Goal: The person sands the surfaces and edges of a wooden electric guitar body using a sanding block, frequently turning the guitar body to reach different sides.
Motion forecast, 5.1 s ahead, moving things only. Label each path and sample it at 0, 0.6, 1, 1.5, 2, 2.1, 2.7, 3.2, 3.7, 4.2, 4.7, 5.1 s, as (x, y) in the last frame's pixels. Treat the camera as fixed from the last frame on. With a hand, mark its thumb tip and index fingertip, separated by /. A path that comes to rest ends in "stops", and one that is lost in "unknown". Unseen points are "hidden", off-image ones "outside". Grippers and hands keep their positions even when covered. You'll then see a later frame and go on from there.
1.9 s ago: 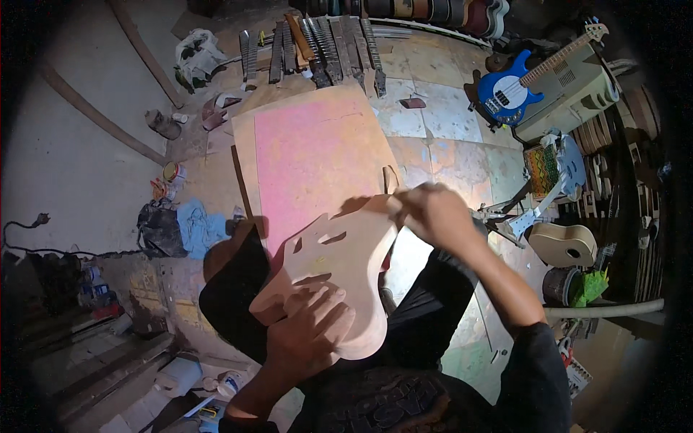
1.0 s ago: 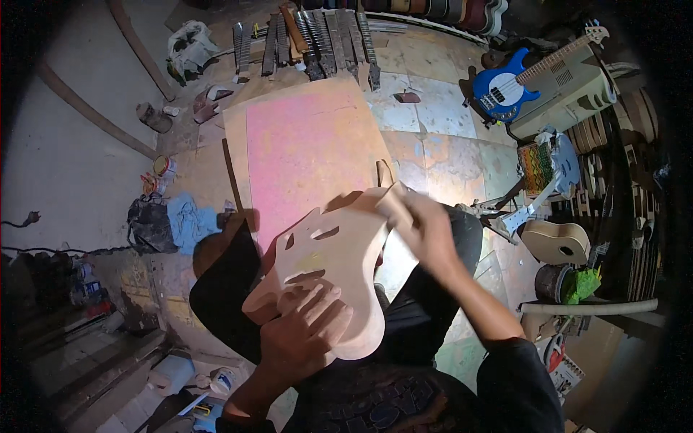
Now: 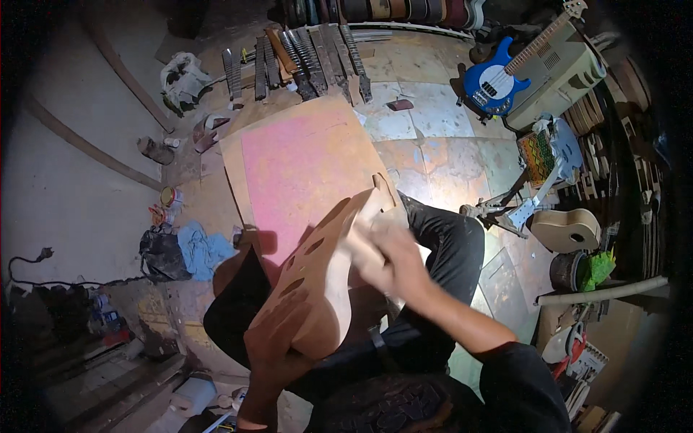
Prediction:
unfinished wooden guitar body: (318, 273) (315, 253) (293, 248) (282, 247) (304, 218) (320, 217) (327, 201) (322, 217) (327, 218) (323, 217) (316, 225) (315, 230)
wooden sanding block: (365, 240) (385, 197) (336, 263) (340, 227) (342, 202) (358, 192) (358, 166) (359, 188) (368, 193) (358, 209) (347, 188) (381, 162)
left hand: (326, 336)/(307, 304) (305, 312)/(277, 277) (282, 305)/(254, 278) (268, 297)/(240, 270) (316, 249)/(285, 218) (330, 240)/(295, 201) (334, 230)/(304, 185) (330, 244)/(303, 202) (337, 243)/(309, 200) (339, 233)/(316, 183) (330, 241)/(300, 196) (304, 256)/(271, 211)
right hand: (366, 243)/(370, 212) (383, 210)/(388, 180) (336, 273)/(334, 216) (332, 247)/(334, 209) (343, 216)/(350, 194) (351, 203)/(359, 183) (359, 182)/(362, 164) (357, 207)/(357, 190) (369, 208)/(370, 188) (363, 222)/(370, 186) (348, 190)/(354, 172) (370, 168)/(377, 158)

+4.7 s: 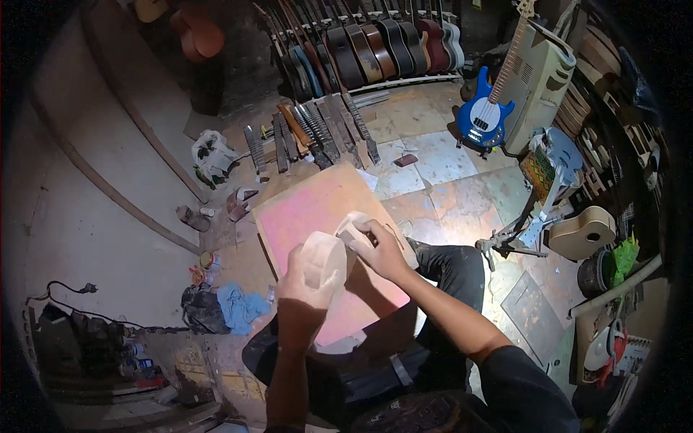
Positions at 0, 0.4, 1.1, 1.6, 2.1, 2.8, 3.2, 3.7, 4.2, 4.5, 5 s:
unfinished wooden guitar body: (326, 260) (328, 265) (282, 262) (283, 260) (282, 266) (302, 245) stops
wooden sanding block: (354, 236) (383, 213) (350, 254) (350, 255) (350, 258) (372, 216) (394, 230) (385, 242) (352, 291) (339, 293) (340, 292)
left hand: (337, 270)/(313, 241) (320, 284)/(295, 254) (283, 263)/(216, 240) (275, 254)/(217, 241) (280, 256)/(215, 252) (284, 241)/(251, 215) (286, 243)/(259, 225) (282, 243)/(258, 226) (285, 247)/(256, 230) (289, 245)/(257, 230) (280, 251)/(244, 234)
right hand: (354, 238)/(359, 223) (374, 220)/(380, 210) (350, 262)/(355, 238) (350, 263)/(357, 239) (350, 270)/(358, 245) (370, 223)/(375, 207) (390, 232)/(395, 221) (384, 249)/(388, 234) (353, 301)/(348, 271) (338, 304)/(329, 264) (338, 302)/(334, 279)

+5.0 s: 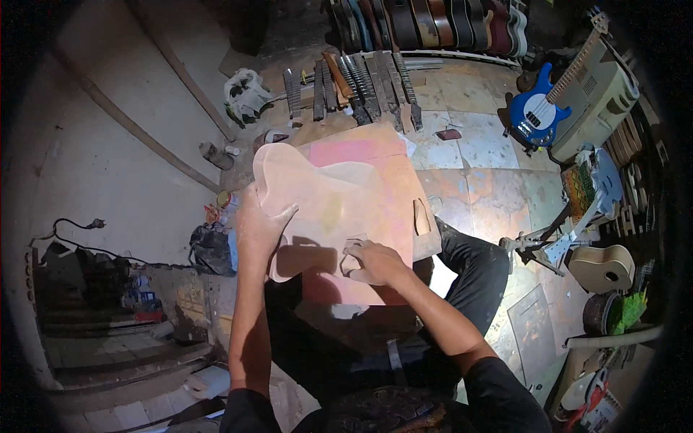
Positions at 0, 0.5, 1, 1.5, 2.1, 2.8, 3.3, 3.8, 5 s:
unfinished wooden guitar body: (323, 210) (308, 216) (302, 220) (308, 219) (324, 203) (345, 207) (334, 199) stops
wooden sanding block: (351, 263) (369, 268) (371, 270) (371, 270) (372, 269) (401, 185) (365, 167) (358, 144) (365, 166)
left hand: (293, 210)/(256, 186) (269, 221)/(240, 197) (268, 226)/(236, 205) (280, 214)/(259, 195) (310, 204)/(286, 182) (345, 224)/(319, 196) (348, 209)/(327, 181) (343, 206)/(322, 178) (343, 205)/(323, 172)
right hand: (346, 274)/(347, 248) (368, 278)/(378, 252) (369, 278)/(377, 258) (369, 280)/(378, 256) (370, 279)/(379, 257) (392, 198)/(406, 171) (362, 187)/(370, 162) (351, 164)/(361, 139) (351, 186)/(370, 168)

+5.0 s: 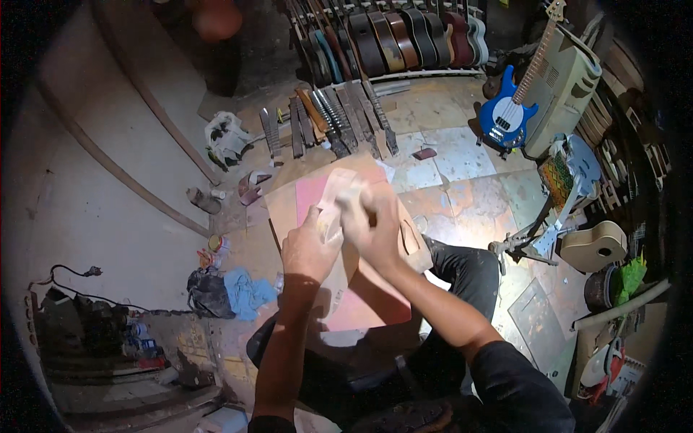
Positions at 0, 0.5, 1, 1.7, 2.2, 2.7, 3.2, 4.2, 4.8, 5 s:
unfinished wooden guitar body: (331, 227) (342, 235) (323, 252) (328, 254) (322, 257) (339, 234) (336, 237) (355, 243) (361, 241) (360, 240)
wooden sanding block: (354, 196) (369, 180) (353, 237) (362, 255) (349, 260) (359, 222) (351, 202) (396, 194) (412, 179) (432, 168)
left hand: (339, 234)/(316, 207) (343, 250)/(318, 224) (318, 271)/(301, 245) (321, 272)/(310, 263) (325, 264)/(303, 241) (349, 248)/(326, 212) (355, 267)/(328, 222) (396, 251)/(391, 247) (401, 252)/(394, 250) (391, 256)/(385, 254)
right hand: (343, 216)/(359, 198) (359, 193)/(369, 177) (351, 230)/(359, 226) (349, 253)/(358, 247) (345, 261)/(355, 254) (362, 237)/(372, 213) (352, 212)/(361, 189) (397, 207)/(404, 181) (410, 195)/(421, 177) (422, 176)/(432, 158)

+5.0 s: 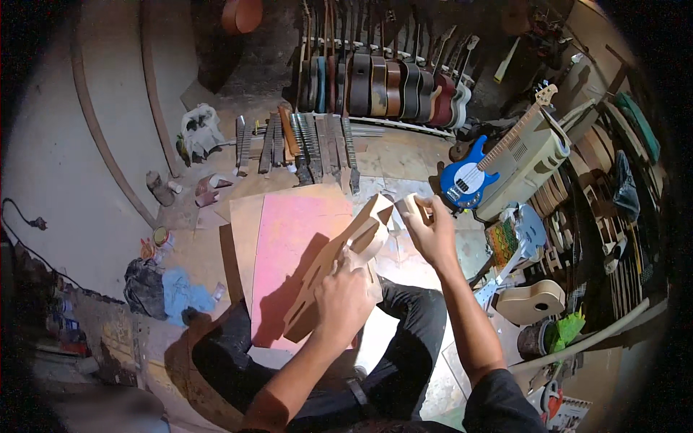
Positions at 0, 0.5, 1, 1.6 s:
wooden sanding block: (413, 210) (375, 239) (382, 227) (365, 233)
left hand: (364, 280)/(357, 278) (360, 284)/(353, 281) (358, 293)/(343, 263) (354, 288)/(341, 277)
right hand: (403, 215)/(414, 201) (376, 243)/(385, 224) (375, 242)/(389, 221) (357, 249)/(371, 225)

